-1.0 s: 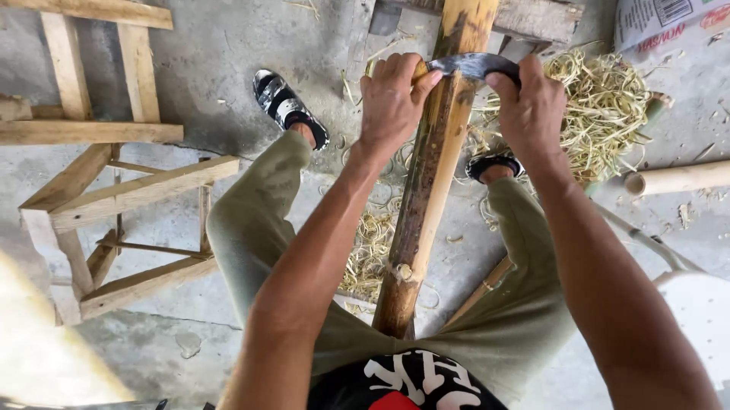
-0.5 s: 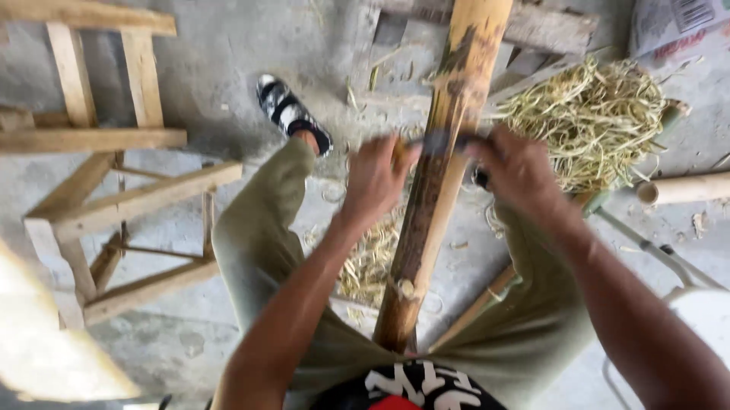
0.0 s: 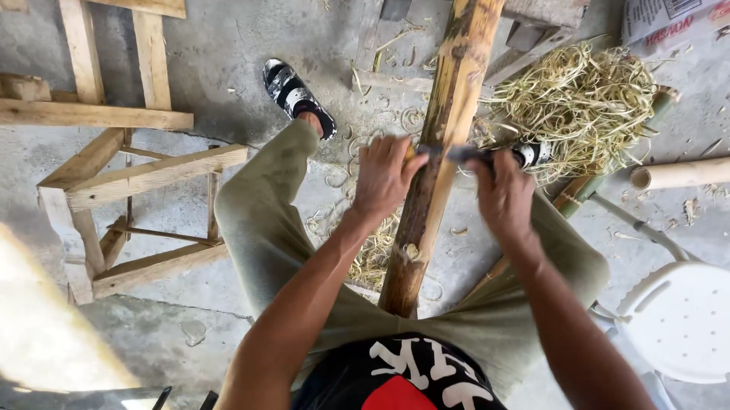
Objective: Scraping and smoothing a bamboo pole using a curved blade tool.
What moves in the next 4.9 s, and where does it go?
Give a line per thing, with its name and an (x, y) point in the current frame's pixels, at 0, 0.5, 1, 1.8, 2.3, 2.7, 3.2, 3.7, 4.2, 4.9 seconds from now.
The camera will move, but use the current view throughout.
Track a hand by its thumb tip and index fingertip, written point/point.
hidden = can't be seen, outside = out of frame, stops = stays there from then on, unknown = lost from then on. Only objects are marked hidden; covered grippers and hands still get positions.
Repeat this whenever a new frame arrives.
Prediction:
curved blade with wooden handle: (448, 153) (452, 113) (478, 61) (459, 95) (475, 40) (443, 161) (469, 43) (431, 190) (453, 83) (421, 222)
left hand: (424, 160)/(408, 147) (428, 120)/(412, 115) (455, 64)/(432, 59) (433, 96)/(417, 86) (451, 44)/(432, 33) (418, 163)/(406, 148) (443, 55)/(426, 50) (411, 190)/(400, 170) (427, 86)/(412, 79) (400, 213)/(388, 199)
right hand: (478, 159)/(487, 165) (484, 119)/(485, 130) (498, 70)/(515, 75) (487, 104)/(494, 117) (492, 54)/(514, 65) (467, 174)/(479, 184) (494, 57)/(509, 66) (455, 202)/(465, 210) (479, 91)/(488, 99) (443, 226)/(455, 241)

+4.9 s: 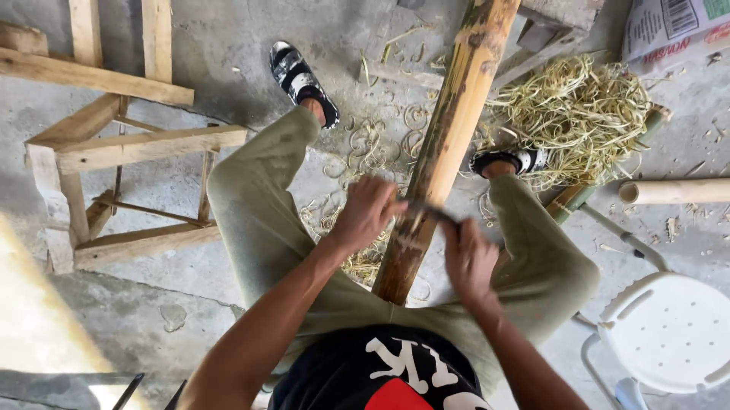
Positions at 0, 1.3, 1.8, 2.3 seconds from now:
curved blade with wooden handle: (428, 210) (434, 178) (475, 98) (440, 190)
left hand: (407, 198)/(395, 184) (413, 178)/(398, 169) (456, 101)/(437, 92) (421, 194)/(404, 186)
right hand: (449, 214)/(461, 230) (460, 187)/(464, 200) (501, 106)/(505, 121) (464, 198)/(470, 211)

